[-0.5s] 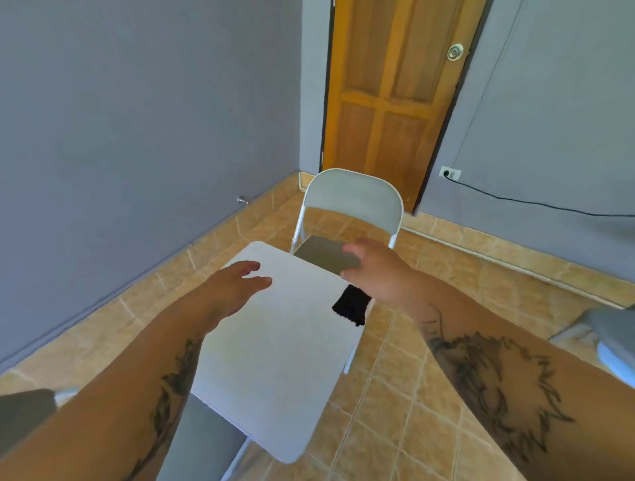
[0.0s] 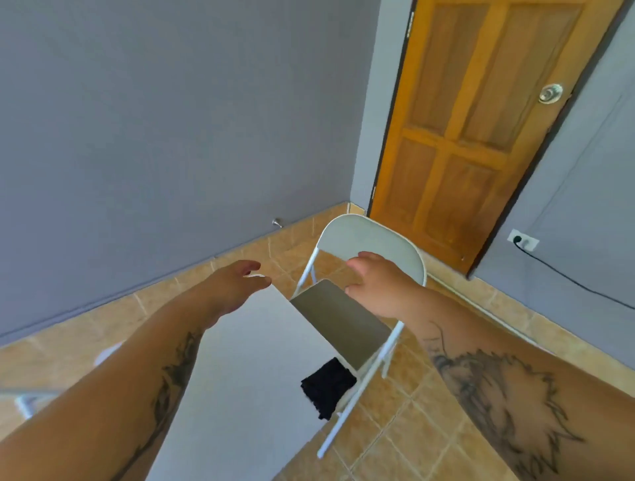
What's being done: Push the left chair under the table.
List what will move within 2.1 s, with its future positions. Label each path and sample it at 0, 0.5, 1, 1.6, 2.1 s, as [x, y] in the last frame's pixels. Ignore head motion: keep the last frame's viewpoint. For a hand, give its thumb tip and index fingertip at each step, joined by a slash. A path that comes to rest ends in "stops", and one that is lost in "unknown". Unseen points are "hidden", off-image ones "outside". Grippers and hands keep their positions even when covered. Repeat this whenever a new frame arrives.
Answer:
left hand: [270, 274]/[261, 263] [329, 238]/[306, 234] [356, 235]/[334, 243] [384, 234]/[370, 248] [390, 230]/[374, 248]
right hand: [346, 282]/[346, 258] [380, 223]/[366, 208] [372, 206]/[348, 191] [370, 213]/[349, 215] [369, 215]/[354, 230]

